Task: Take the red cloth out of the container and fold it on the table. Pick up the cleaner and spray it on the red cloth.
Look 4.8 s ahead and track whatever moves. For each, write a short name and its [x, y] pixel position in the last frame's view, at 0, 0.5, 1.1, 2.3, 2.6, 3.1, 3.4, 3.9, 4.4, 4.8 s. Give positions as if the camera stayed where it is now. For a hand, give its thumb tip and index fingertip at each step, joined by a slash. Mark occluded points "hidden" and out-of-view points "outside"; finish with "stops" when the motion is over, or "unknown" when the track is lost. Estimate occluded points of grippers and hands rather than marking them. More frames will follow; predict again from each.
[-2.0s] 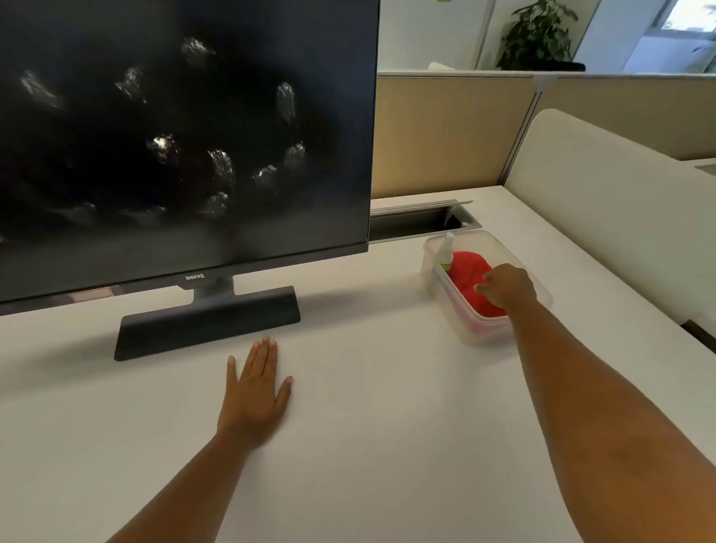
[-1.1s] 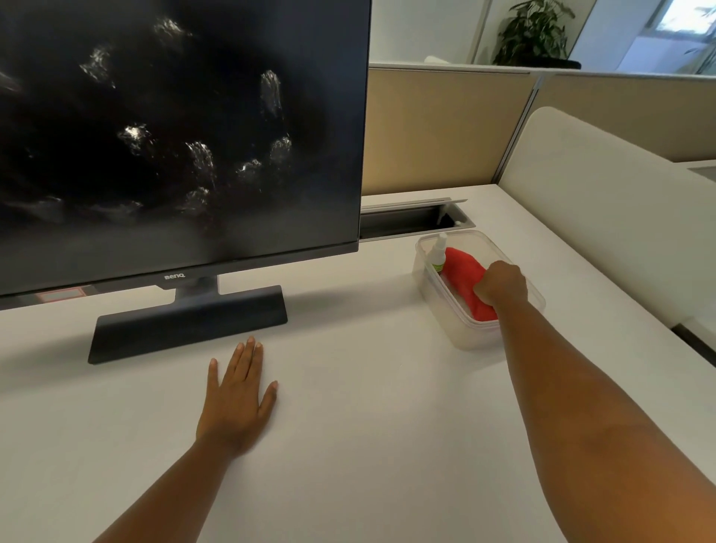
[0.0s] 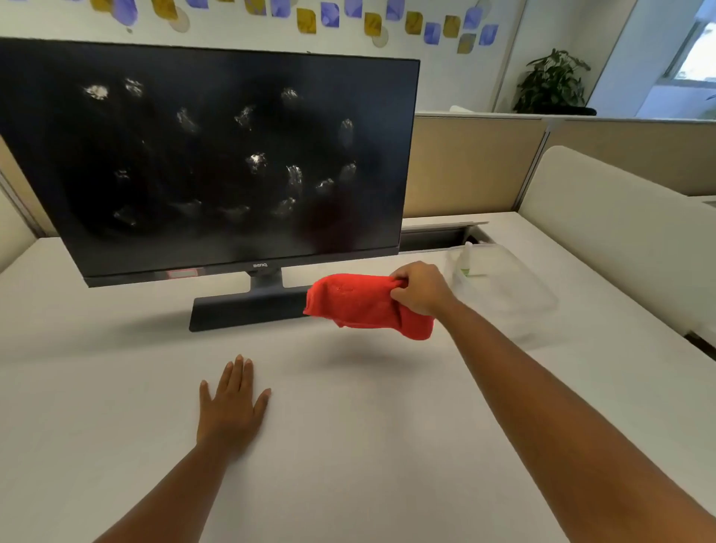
red cloth: [367, 302] [289, 395] [293, 396] [289, 344] [304, 397] [300, 400] [300, 392] [307, 394] [302, 397] [302, 397]
left hand: [263, 384]/[243, 355] [224, 373]/[216, 353] [299, 375]/[298, 338] [242, 352]/[244, 340] [253, 411]/[260, 393] [294, 400]/[273, 364] [296, 390]/[274, 355] [289, 375]/[269, 337] [301, 354]/[281, 324] [301, 358]/[278, 332]
right hand: [393, 285]/[388, 278] [316, 396]/[304, 388] [316, 354]/[313, 345] [340, 328]/[332, 317] [348, 397]/[340, 390] [302, 391]/[318, 354] [303, 382]/[319, 345] [329, 343]/[336, 320] [426, 265]/[435, 255] [435, 262]/[456, 257]

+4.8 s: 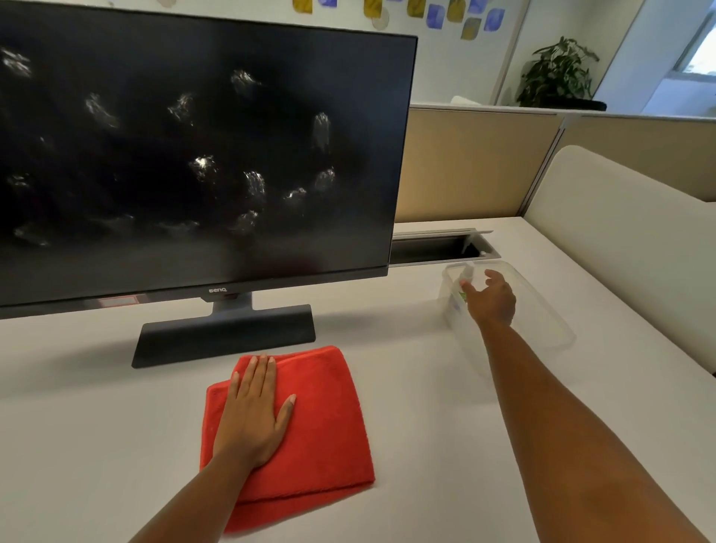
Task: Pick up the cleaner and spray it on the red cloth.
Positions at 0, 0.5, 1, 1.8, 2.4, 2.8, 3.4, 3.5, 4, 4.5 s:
small white spray bottle with green label: [462, 286] [470, 282] [490, 257] [320, 348] [262, 387] [308, 399] [292, 396] [284, 398] [279, 399] [338, 389]
left hand: [289, 397]/[269, 352] [291, 396]/[270, 351] [292, 397]/[272, 350] [289, 346]/[315, 338] [270, 403]/[293, 387] [235, 436]/[225, 395] [238, 466]/[232, 413] stops
right hand: [462, 278]/[487, 272] [466, 278]/[478, 277] [492, 247]/[510, 239] [341, 306]/[325, 297] [269, 344]/[265, 313] [289, 366]/[314, 326] [291, 392]/[285, 346] [286, 398]/[278, 353] [284, 400]/[272, 359] [336, 394]/[329, 353]

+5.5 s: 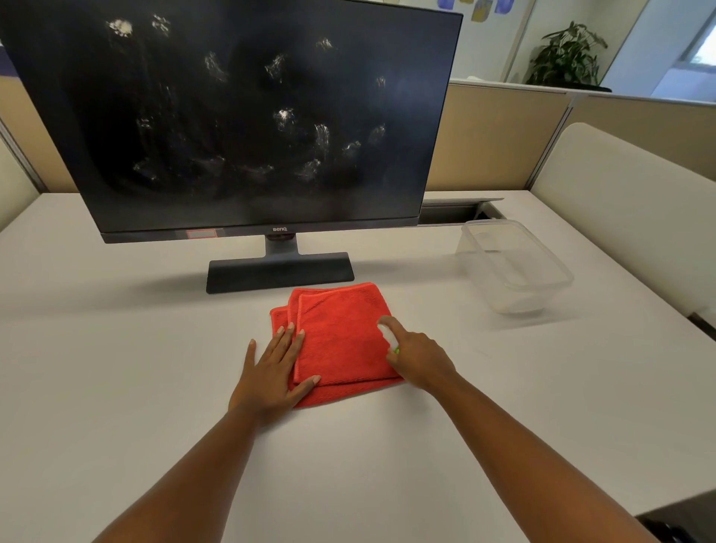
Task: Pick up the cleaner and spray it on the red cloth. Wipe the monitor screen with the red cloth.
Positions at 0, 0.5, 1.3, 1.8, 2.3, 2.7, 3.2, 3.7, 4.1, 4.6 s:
red cloth: [337, 343] [337, 343] [337, 343] [337, 343] [337, 343] [337, 343] [341, 342] [316, 314] [260, 213] [202, 122]
small white spray bottle with green label: [392, 340] [378, 352] [407, 286] [420, 269] stops
left hand: [316, 375]/[296, 324] [319, 380]/[296, 325] [319, 377]/[297, 324] [319, 375]/[300, 326] [319, 374]/[302, 326] [315, 369]/[301, 324] [302, 360]/[295, 324] [260, 332]/[245, 299] [147, 230]/[129, 193] [39, 42]/outside
right hand: [391, 347]/[377, 317] [379, 360]/[363, 328] [391, 290]/[407, 257] [411, 267]/[423, 252] [409, 268]/[423, 249] [410, 290]/[438, 277] [368, 315]/[382, 317] [329, 267]/[329, 266] [257, 169]/[250, 169] [167, 52]/[200, 35]

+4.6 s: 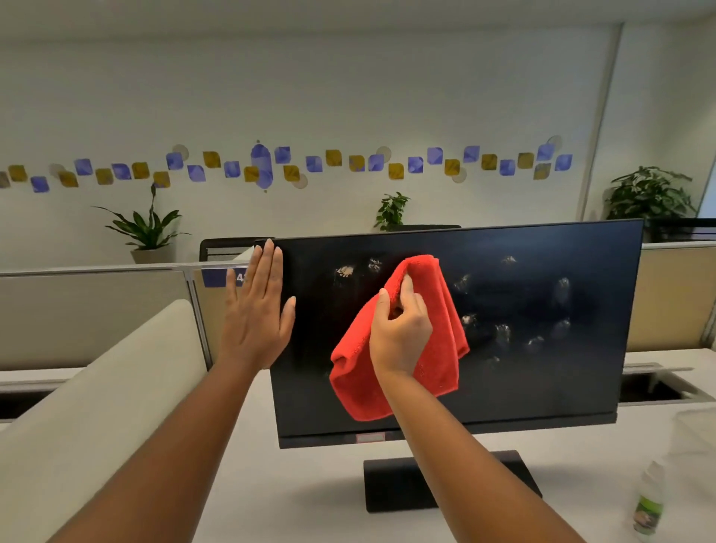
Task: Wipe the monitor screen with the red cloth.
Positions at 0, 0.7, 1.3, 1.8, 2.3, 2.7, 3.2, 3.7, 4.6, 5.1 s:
red cloth: [399, 338] [393, 310] [387, 352] [356, 301] [346, 384] [355, 408] [398, 326] [386, 294] [480, 292] [549, 294]
left hand: [291, 293]/[272, 246] [288, 262]/[278, 227] [286, 265]/[274, 232] [281, 257]/[277, 230] [284, 263]/[273, 233] [294, 266]/[281, 228] [292, 264]/[282, 227] [297, 263]/[283, 228] [399, 258]/[380, 213] [409, 255]/[394, 216]
right hand: [383, 289]/[406, 271] [342, 282]/[380, 247] [329, 369]/[320, 321] [286, 313]/[285, 262] [296, 424]/[275, 376] [309, 445]/[282, 404] [339, 328]/[340, 278] [320, 293]/[329, 243] [415, 283]/[427, 236] [490, 268]/[516, 227]

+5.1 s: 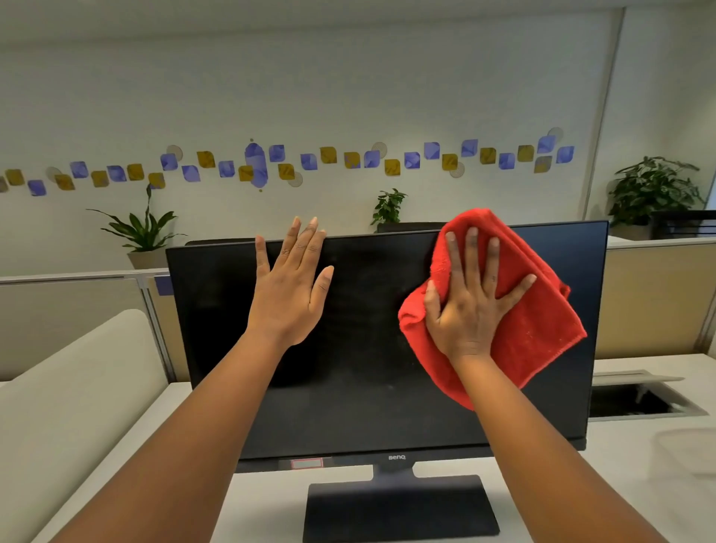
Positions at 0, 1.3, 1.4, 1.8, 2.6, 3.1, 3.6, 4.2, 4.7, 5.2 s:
red cloth: [490, 309] [553, 309] [549, 328] [546, 357] [444, 328] [500, 367] [426, 313] [485, 381] [425, 381] [383, 396]
left hand: [331, 265]/[319, 221] [331, 258]/[320, 223] [332, 256]/[321, 223] [328, 258]/[319, 226] [339, 260]/[330, 229] [328, 259]/[322, 228] [328, 261]/[322, 230] [333, 272]/[313, 223] [303, 272]/[282, 222] [237, 275]/[213, 233]
right hand: [432, 277]/[459, 231] [497, 279]/[533, 239] [496, 298]/[530, 256] [493, 324]/[526, 285] [371, 326]/[391, 271] [434, 350]/[453, 301] [356, 302]/[376, 249] [424, 365]/[442, 315] [356, 373]/[370, 325] [313, 397]/[317, 349]

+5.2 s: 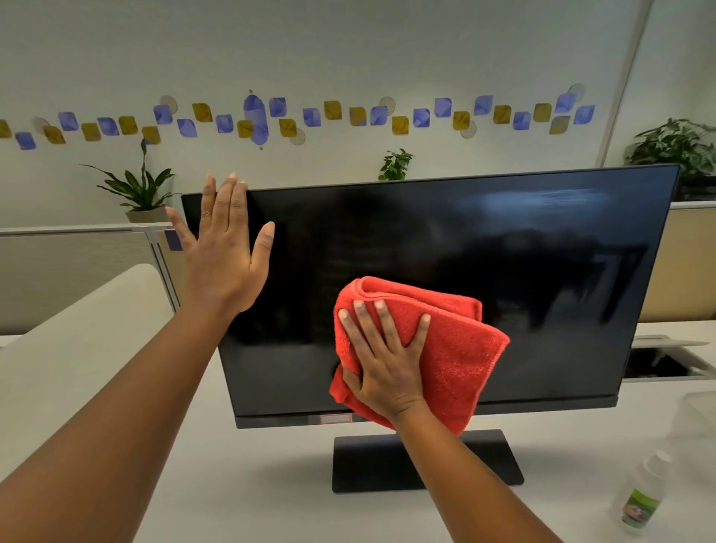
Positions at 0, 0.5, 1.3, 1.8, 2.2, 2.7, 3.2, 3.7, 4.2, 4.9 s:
red cloth: [417, 353] [416, 382] [306, 400] [432, 428] [457, 372] [551, 356] [550, 366] [610, 268] [583, 360] [528, 290]
left hand: [268, 221]/[238, 174] [263, 222]/[236, 175] [264, 226]/[235, 178] [284, 279]/[265, 223] [333, 340]/[311, 294] [353, 326]/[332, 275] [410, 218]/[401, 163] [412, 215]/[402, 167] [414, 216]/[404, 166] [426, 220]/[402, 163]
right hand: [343, 353]/[348, 304] [356, 392]/[341, 342] [264, 440]/[236, 401] [380, 428]/[369, 386] [396, 360]/[409, 313] [505, 321]/[540, 287] [486, 348]/[512, 306] [564, 222]/[606, 185] [539, 322]/[580, 292] [449, 279]/[481, 225]

